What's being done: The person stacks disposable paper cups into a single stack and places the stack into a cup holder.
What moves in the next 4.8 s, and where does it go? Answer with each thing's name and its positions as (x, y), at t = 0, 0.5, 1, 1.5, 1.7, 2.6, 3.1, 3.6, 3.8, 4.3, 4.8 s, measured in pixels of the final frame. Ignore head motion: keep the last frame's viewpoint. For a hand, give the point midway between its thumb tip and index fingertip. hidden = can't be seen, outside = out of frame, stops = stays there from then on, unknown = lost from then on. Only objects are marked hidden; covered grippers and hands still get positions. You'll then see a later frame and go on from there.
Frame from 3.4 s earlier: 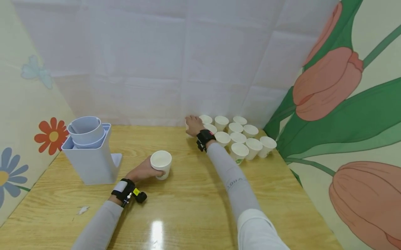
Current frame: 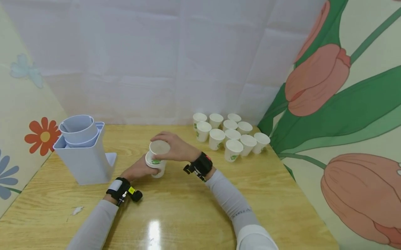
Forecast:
white paper cup with green logo: (203, 131) (203, 131) (203, 131) (203, 131) (203, 131) (201, 134) (200, 136) (199, 136) (196, 135) (193, 136) (186, 135)
right hand: (159, 151) (157, 154) (157, 156) (157, 154) (160, 147) (203, 125) (206, 126) (204, 126) (203, 126) (199, 127) (192, 125)

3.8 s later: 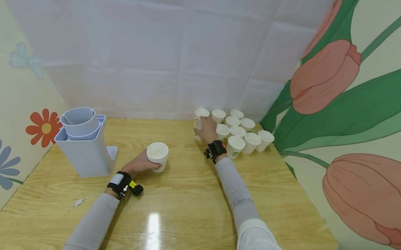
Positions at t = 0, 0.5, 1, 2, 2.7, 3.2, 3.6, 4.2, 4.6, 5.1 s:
white paper cup with green logo: (198, 131) (195, 132) (188, 130) (165, 138) (161, 144) (160, 145) (159, 147) (157, 148) stops
right hand: (206, 122) (201, 123) (194, 121) (175, 126) (164, 139) (161, 142) (159, 145) (157, 148) stops

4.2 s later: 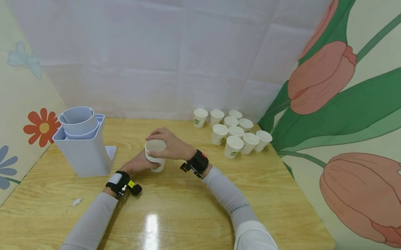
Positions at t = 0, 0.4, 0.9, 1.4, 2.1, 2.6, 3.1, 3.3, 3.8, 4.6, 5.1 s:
white paper cup with green logo: (200, 117) (200, 117) (200, 117) (200, 117) (203, 115) (203, 116) (203, 118) (191, 124) (191, 128) (188, 132) (180, 128)
right hand: (155, 148) (155, 150) (156, 148) (174, 119) (198, 114) (202, 114) (199, 120) (197, 123) (196, 127) (192, 127) (185, 123)

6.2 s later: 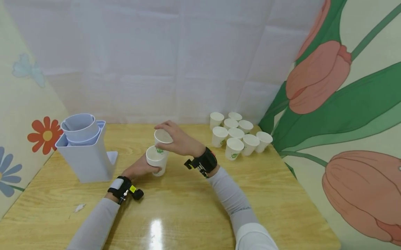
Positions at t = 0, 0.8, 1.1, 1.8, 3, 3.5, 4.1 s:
white paper cup with green logo: (162, 141) (156, 150) stops
right hand: (163, 137) (156, 148) (156, 149) (156, 153) (195, 125) (218, 127) (222, 131)

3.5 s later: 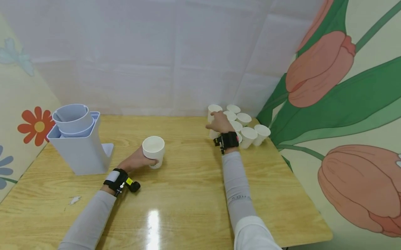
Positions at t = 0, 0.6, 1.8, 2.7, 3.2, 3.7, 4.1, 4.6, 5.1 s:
white paper cup with green logo: (215, 132) (214, 130) (190, 125) (162, 127) (159, 135) (157, 138) (156, 138) (154, 141) (152, 144)
right hand: (216, 120) (220, 124) (197, 119) (173, 118) (166, 126) (160, 131) (158, 132) (154, 138) (153, 142)

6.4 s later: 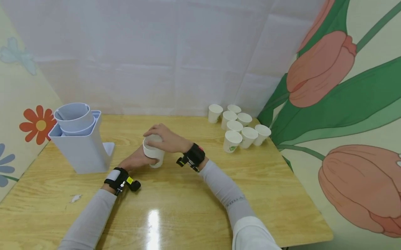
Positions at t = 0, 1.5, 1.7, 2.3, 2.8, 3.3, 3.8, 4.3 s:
white paper cup with green logo: (214, 113) hidden hidden (208, 120) (204, 122) (197, 128) (191, 132) (179, 131)
right hand: (153, 140) (216, 110) (217, 110) (215, 110) (210, 115) (202, 124) (195, 125) (186, 121)

